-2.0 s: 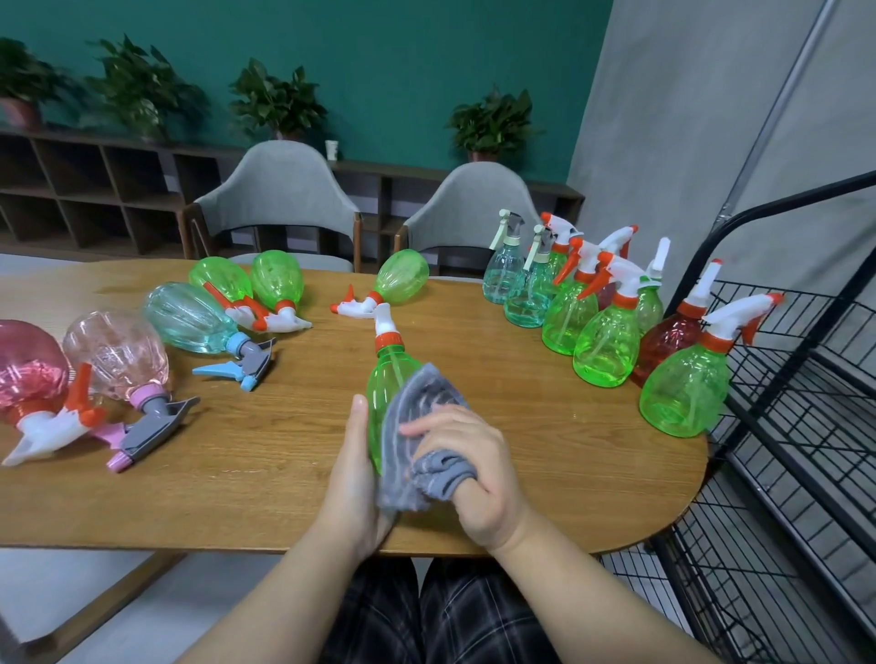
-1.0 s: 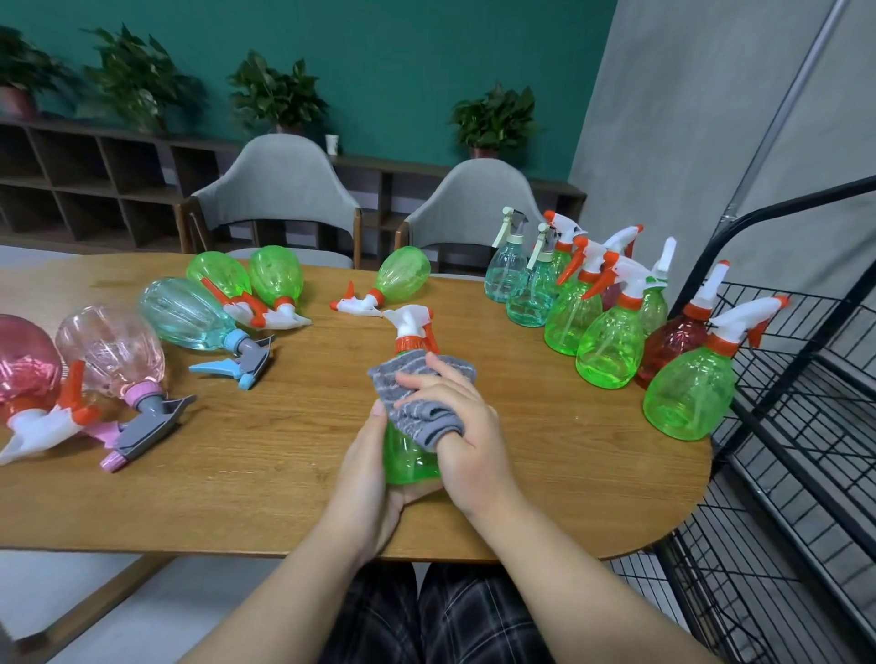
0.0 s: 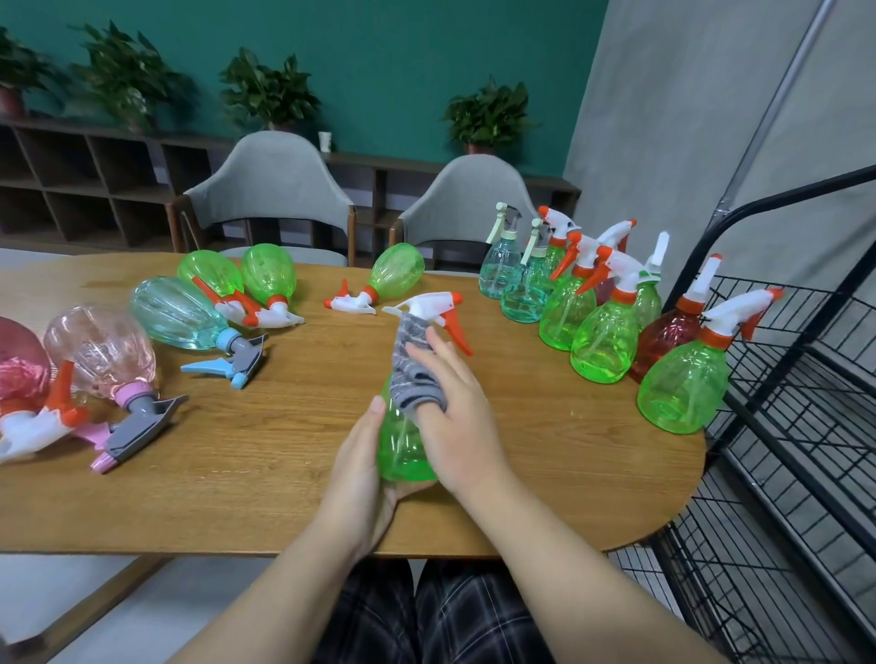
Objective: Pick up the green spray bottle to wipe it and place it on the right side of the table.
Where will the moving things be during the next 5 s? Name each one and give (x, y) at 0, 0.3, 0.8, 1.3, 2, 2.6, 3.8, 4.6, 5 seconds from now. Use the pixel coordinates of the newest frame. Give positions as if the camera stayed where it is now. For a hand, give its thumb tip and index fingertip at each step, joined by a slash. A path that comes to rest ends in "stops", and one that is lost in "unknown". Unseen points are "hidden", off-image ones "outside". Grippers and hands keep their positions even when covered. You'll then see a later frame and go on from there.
green spray bottle: (402, 431) (396, 438) (400, 399) (402, 418) (393, 400) (397, 434) (407, 435) (413, 400) (403, 436)
gray striped cloth: (413, 367) (416, 397) (479, 448) (427, 381) (481, 433) (416, 393) (434, 395) (498, 396) (423, 395)
left hand: (384, 396)/(417, 388) (363, 401)/(420, 396) (380, 396)/(421, 396) (378, 398)/(420, 390) (370, 396)/(409, 390) (373, 401)/(413, 389) (389, 403)/(419, 392) (399, 399)/(413, 404) (387, 402)/(417, 391)
right hand: (417, 392)/(398, 338) (431, 434)/(391, 403) (498, 395)/(473, 416) (421, 411)/(398, 358) (489, 383)/(468, 417) (424, 419)/(390, 395) (442, 417)/(409, 398) (516, 372)/(490, 367) (438, 411)/(404, 379)

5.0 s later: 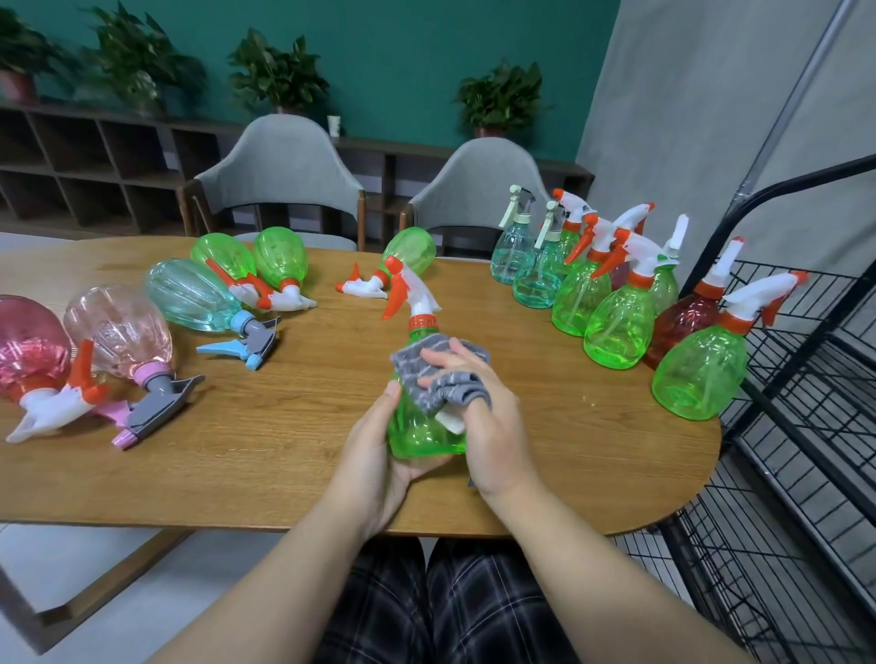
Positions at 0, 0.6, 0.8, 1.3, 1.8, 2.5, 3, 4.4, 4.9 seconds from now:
green spray bottle: (418, 418) (422, 381) (430, 380) (406, 377) (373, 367) (367, 369) (415, 390) (454, 420) (437, 405)
gray striped cloth: (438, 376) (511, 406) (509, 358) (430, 392) (444, 430) (471, 428) (445, 238) (385, 274) (318, 407)
left hand: (401, 383)/(431, 373) (412, 381)/(431, 390) (405, 392)/(435, 388) (384, 377)/(433, 375) (398, 374)/(425, 376) (404, 391)/(399, 370) (467, 426)/(432, 381) (476, 443)/(448, 392) unknown
right hand: (453, 392)/(419, 360) (534, 368)/(509, 370) (532, 326)/(501, 314) (416, 410)/(402, 383) (423, 432)/(429, 381) (491, 352)/(463, 377) (404, 255)/(456, 199) (382, 327)/(389, 353) (300, 414)/(327, 399)

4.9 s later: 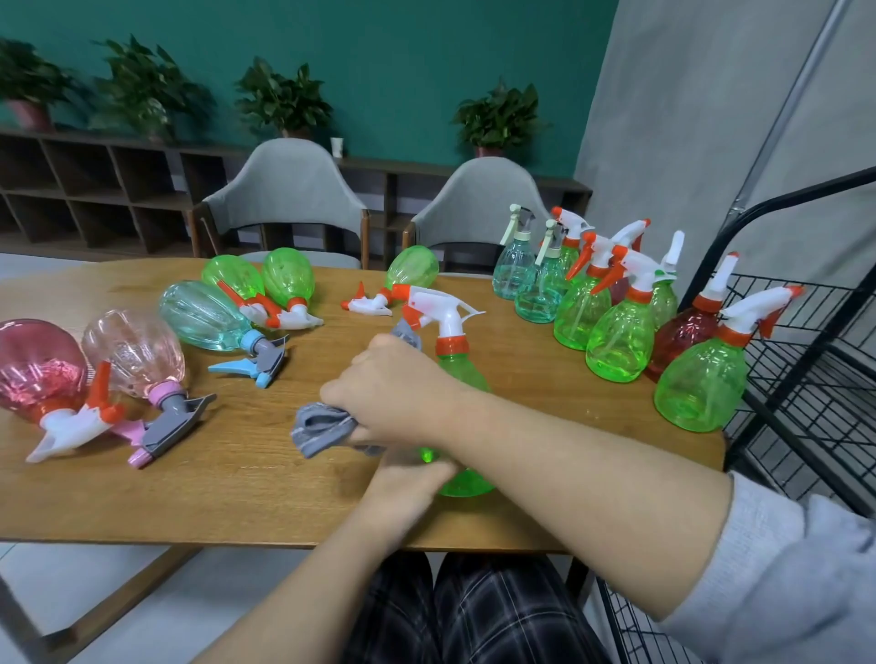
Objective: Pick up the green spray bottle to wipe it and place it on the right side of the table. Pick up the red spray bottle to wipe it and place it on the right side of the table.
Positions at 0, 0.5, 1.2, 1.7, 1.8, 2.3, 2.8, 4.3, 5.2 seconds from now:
green spray bottle: (444, 420) (429, 407) (467, 407) (600, 395) (608, 393) (637, 362) stops
red spray bottle: (41, 379) (41, 379) (41, 379) (41, 379) (41, 379) (41, 379) (41, 379) outside outside
gray striped cloth: (328, 424) (423, 290) (512, 323) (662, 338) (671, 338) (609, 387) (593, 401) (311, 400) (320, 372)
right hand: (311, 431)/(338, 416) (395, 296)/(403, 279) (458, 342)/(484, 357) (605, 334)/(638, 337) (617, 337)/(657, 338) (629, 390)/(616, 378) (624, 413)/(602, 395) (315, 394)/(311, 389) (285, 343)/(294, 352)

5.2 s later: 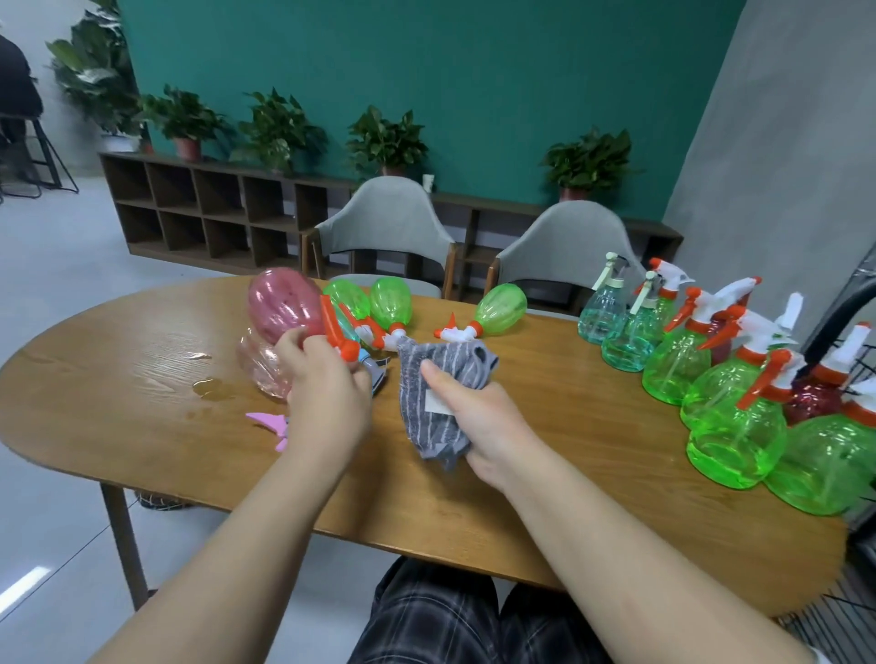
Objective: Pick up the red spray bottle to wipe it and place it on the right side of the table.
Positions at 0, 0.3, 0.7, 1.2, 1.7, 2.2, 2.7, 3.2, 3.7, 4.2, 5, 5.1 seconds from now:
red spray bottle: (292, 312) (461, 330) (615, 376) (620, 410) (646, 419) (635, 402) (596, 423) (590, 399) (619, 413) (620, 382) (629, 430) (619, 435)
gray striped cloth: (438, 397) (491, 368) (622, 399) (655, 450) (639, 432) (626, 418) (539, 407) (530, 460) (632, 366) (546, 431) (576, 374) (543, 394)
left hand: (348, 365)/(328, 350) (450, 396)/(446, 347) (568, 446)/(577, 364) (439, 366)/(469, 384) (499, 405)/(529, 422) (541, 452)/(523, 418) (525, 429)/(521, 407) (463, 415)/(511, 421) (516, 422)/(519, 425) (497, 432)/(545, 435) (516, 432)/(543, 430) (512, 428)/(539, 423)
right hand: (414, 368)/(415, 376) (436, 378)/(444, 370) (570, 384)/(574, 391) (665, 368)/(635, 388) (670, 358)/(623, 393) (624, 403)/(617, 412) (544, 437)/(516, 389) (532, 485)/(500, 464) (629, 345)/(610, 348) (540, 473)/(504, 436) (557, 378)/(543, 360) (544, 418)/(520, 370)

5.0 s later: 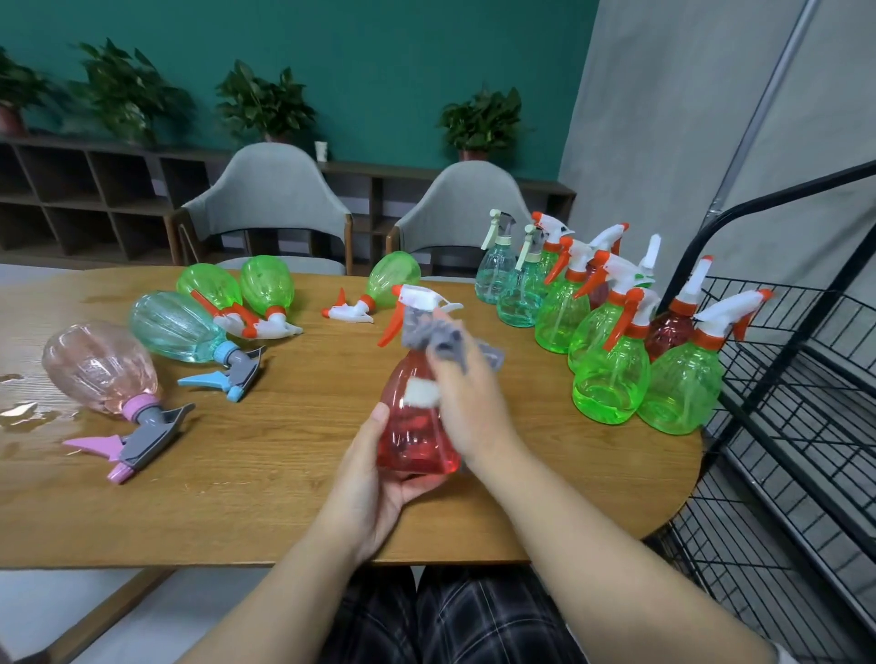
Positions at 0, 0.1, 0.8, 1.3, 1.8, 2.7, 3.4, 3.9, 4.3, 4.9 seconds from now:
red spray bottle: (413, 404) (404, 412) (399, 404) (418, 405) (401, 383) (420, 422) (411, 407) (413, 422) (392, 390) (414, 412)
gray striped cloth: (442, 338) (411, 364) (465, 418) (448, 361) (422, 421) (437, 381) (496, 397) (433, 389) (425, 433) (434, 368)
left hand: (386, 409)/(422, 401) (383, 406)/(418, 394) (389, 390)/(415, 407) (389, 407)/(425, 403) (367, 400)/(430, 402) (404, 413)/(428, 400) (396, 401)/(428, 407) (385, 408)/(423, 398) (391, 393)/(414, 406) (398, 407)/(413, 387)
right hand: (421, 345)/(409, 327) (412, 390)/(388, 341) (468, 370)/(454, 392) (431, 369)/(421, 343) (430, 459)/(393, 445) (442, 396)/(419, 345) (519, 360)/(503, 364) (432, 402)/(411, 358) (433, 456)/(400, 457) (421, 373)/(411, 341)

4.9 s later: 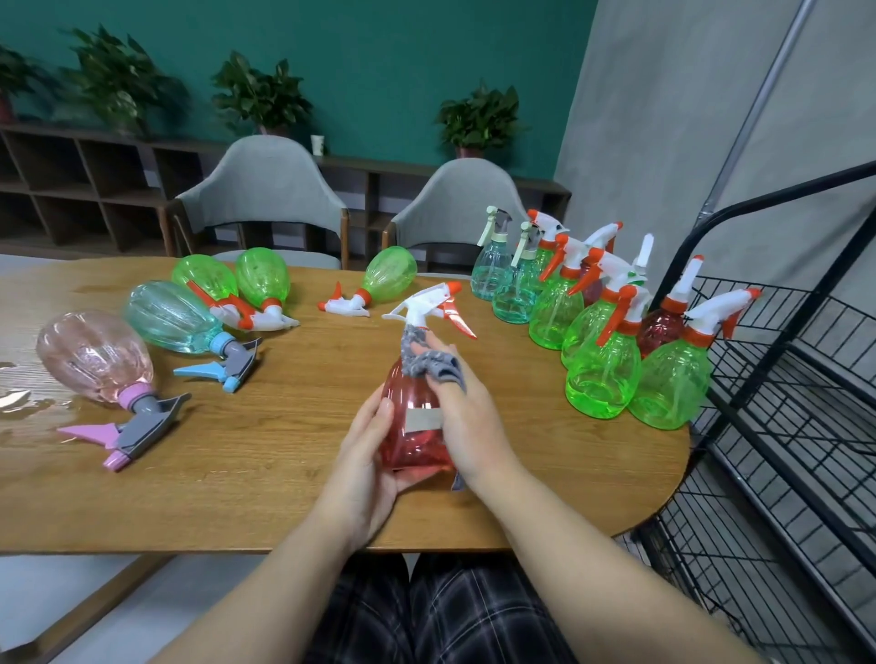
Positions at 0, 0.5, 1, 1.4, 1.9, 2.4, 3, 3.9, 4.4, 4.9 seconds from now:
red spray bottle: (411, 404) (384, 382) (415, 398) (395, 384) (415, 399) (408, 417) (406, 398) (392, 374) (387, 391) (383, 393)
gray striped cloth: (431, 360) (418, 424) (453, 357) (423, 404) (496, 388) (422, 380) (494, 415) (415, 425) (492, 435) (439, 467)
left hand: (395, 398)/(409, 379) (359, 387)/(419, 394) (392, 398)/(424, 390) (369, 393)/(419, 392) (396, 404)/(418, 406) (380, 400)/(420, 395) (400, 401)/(421, 401) (372, 392)/(421, 396) (380, 400)/(406, 393) (421, 417)/(395, 391)
right hand: (418, 365)/(409, 333) (422, 440)/(389, 450) (437, 359)/(417, 343) (426, 426)/(392, 411) (512, 360)/(490, 361) (424, 391)/(393, 375) (509, 375)/(493, 386) (423, 448)/(390, 441) (500, 416)/(475, 410) (452, 411)/(405, 410)

